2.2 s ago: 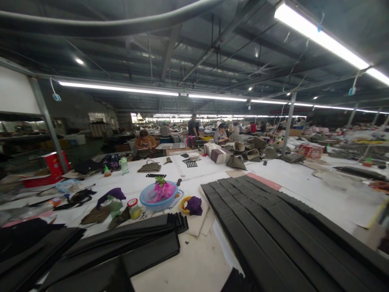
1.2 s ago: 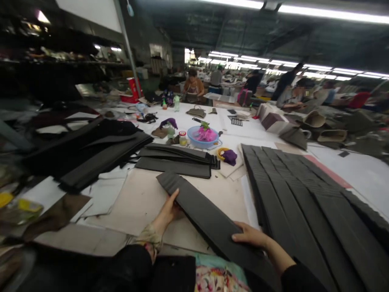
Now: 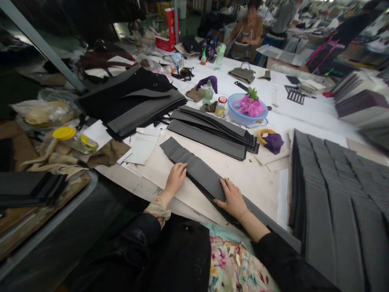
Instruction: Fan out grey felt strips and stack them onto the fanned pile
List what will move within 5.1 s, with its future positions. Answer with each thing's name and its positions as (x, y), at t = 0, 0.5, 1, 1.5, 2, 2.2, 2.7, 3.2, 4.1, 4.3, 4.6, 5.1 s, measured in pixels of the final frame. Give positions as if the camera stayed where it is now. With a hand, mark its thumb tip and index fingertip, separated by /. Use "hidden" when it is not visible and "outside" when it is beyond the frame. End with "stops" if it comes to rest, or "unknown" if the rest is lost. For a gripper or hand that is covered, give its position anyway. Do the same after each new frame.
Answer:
bundle of grey felt strips: (210, 182) (211, 183) (208, 180) (211, 183) (212, 186) (211, 189) (209, 188) (208, 187) (200, 182) stops
left hand: (184, 170)/(186, 165) (187, 171)/(190, 167) (183, 167)/(185, 162) (183, 164)/(186, 162) (181, 166)/(185, 162) (179, 166)/(184, 161) (178, 166)/(182, 160) (180, 169)/(182, 164) (171, 162)/(174, 160) (172, 163)/(175, 160) (171, 163)/(175, 159) (169, 160)/(173, 158)
right hand: (217, 200)/(221, 181) (218, 200)/(222, 181) (216, 198)/(220, 180) (214, 197)/(219, 179) (212, 198)/(218, 181) (213, 200)/(218, 182) (214, 201)/(220, 183) (213, 202)/(220, 183) (202, 196)/(208, 176) (203, 198)/(210, 178) stops

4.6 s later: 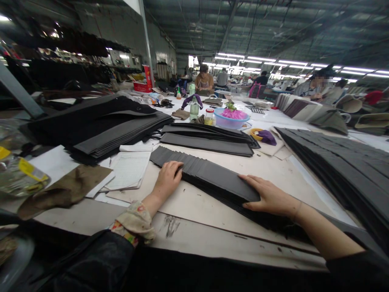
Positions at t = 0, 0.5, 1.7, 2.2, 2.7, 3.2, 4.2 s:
left hand: (180, 171)/(183, 166) (177, 168)/(180, 166) (171, 170)/(178, 164) (174, 169)/(176, 166) (174, 168)/(175, 167) (172, 166)/(171, 168) (174, 161)/(171, 164)

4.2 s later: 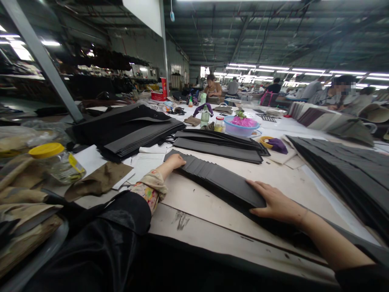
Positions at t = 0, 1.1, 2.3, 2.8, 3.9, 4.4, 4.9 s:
bundle of grey felt strips: (237, 187) (236, 189) (270, 174) outside outside outside (349, 188)
bundle of grey felt strips: hidden outside outside outside outside outside (260, 195)
left hand: (186, 163)/(183, 165) (194, 159)/(199, 165) unknown
right hand: (253, 209)/(248, 181) (252, 210)/(247, 180) outside unknown

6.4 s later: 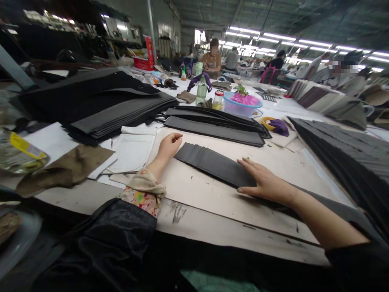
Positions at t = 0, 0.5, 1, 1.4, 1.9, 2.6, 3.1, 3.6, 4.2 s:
left hand: (181, 139)/(182, 136) (199, 160)/(201, 155) (189, 151)/(191, 148) (191, 157)/(194, 151) (192, 157)/(194, 151) (190, 152)/(193, 151) (194, 151)/(190, 158) (197, 156)/(192, 159) (176, 146)/(177, 148)
right hand: (240, 190)/(239, 160) (215, 180)/(216, 156) (216, 180)/(216, 157) (218, 176)/(217, 155) (218, 175)/(218, 153) (212, 177)/(214, 155) (213, 177)/(214, 154) (217, 178)/(218, 156) (216, 178)/(218, 156)

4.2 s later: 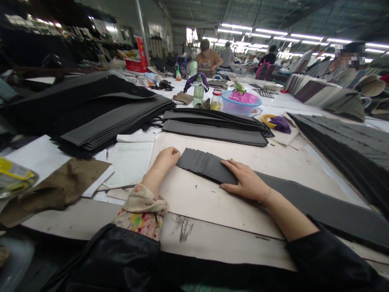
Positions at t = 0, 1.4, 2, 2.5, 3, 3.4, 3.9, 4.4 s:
bundle of grey felt strips: (264, 186) (251, 171) (303, 190) hidden hidden hidden hidden (382, 117)
right hand: (223, 186)/(223, 162) (232, 187)/(231, 154) (310, 187)/(301, 185) outside outside outside outside unknown

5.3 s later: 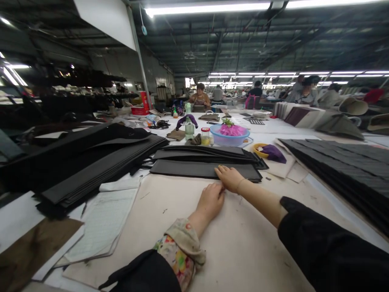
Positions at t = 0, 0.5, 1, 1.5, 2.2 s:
flat stack of grey felt strips: (204, 170) (203, 170) (207, 214) (203, 219) (201, 217)
loose stack of grey felt strips: (205, 156) (205, 156) (205, 156) (203, 155) (217, 186)
left hand: (222, 194)/(225, 193) (223, 189)/(226, 185) (226, 195)/(225, 193) (226, 195)/(224, 194) (251, 215)/(254, 210)
right hand: (223, 180)/(215, 170) (220, 178)/(216, 174) (230, 197)/(228, 189) (207, 153)/(212, 147) (242, 193)/(234, 183)

